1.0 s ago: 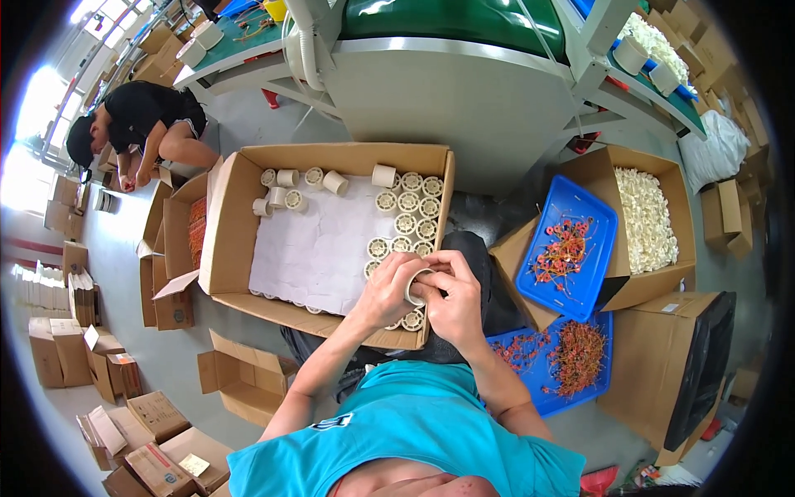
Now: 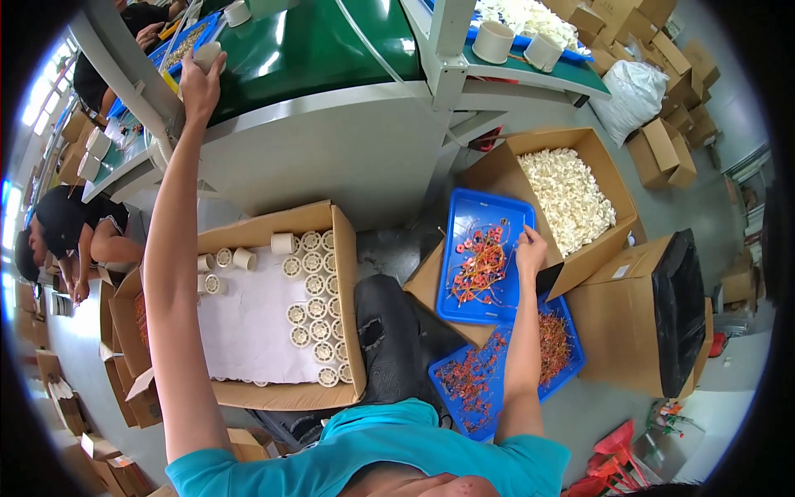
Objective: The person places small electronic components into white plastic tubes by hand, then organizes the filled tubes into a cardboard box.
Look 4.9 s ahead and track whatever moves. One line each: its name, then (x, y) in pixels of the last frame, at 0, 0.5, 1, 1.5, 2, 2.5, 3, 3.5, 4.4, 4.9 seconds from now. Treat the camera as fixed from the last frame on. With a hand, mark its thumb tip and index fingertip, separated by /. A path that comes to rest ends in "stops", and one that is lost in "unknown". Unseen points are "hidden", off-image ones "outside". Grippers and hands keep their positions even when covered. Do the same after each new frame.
white plastic tube: (283, 244) (283, 244) (290, 241) (291, 295) (312, 361) (291, 350) (313, 356) (324, 356) (332, 360) (340, 355)
small electronic component with orange wires: hidden hidden (537, 231) (387, 310) (338, 329) (343, 322) (322, 354) (317, 360) hidden hidden
left hand: (227, 53)/(200, 47) (226, 124)/(210, 103) (299, 254)/(284, 229) (292, 297)/(293, 279) (332, 374)/(321, 349) (319, 353)/(286, 332) (333, 357)/(307, 336) (339, 358)/(317, 337) (345, 362)/(329, 343) (343, 361)/(334, 340)
right hand: (519, 234)/(522, 226) (504, 229)/(503, 221) (532, 231)/(534, 224) (399, 305)/(397, 296) (344, 340)/(338, 331) (360, 320)/(359, 307) (338, 349)/(335, 341) (331, 363)/(321, 354) (332, 365)/(323, 354) (335, 360)/(328, 348)

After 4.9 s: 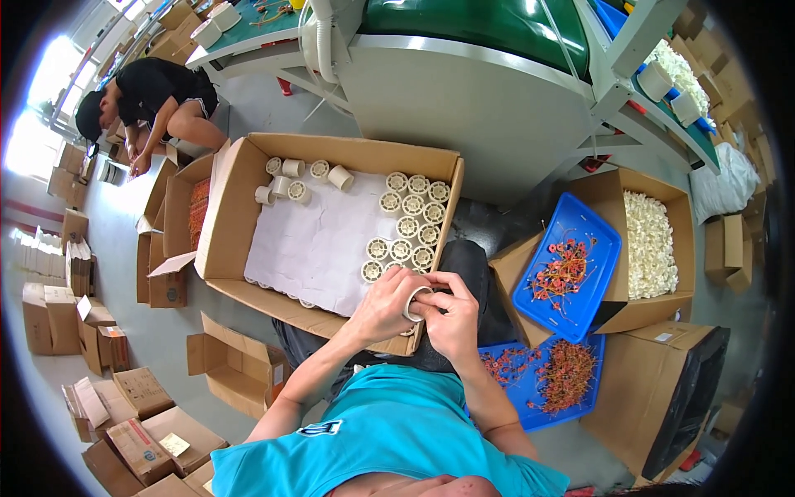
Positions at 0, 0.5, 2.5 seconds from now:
white plastic tube: (417, 303) (409, 302) outside
left hand: (419, 310)/(425, 285) (420, 306)/(423, 286) (402, 219)/(392, 201)
right hand: (415, 306)/(415, 292) (412, 303)/(410, 290) (573, 275)/(578, 271)

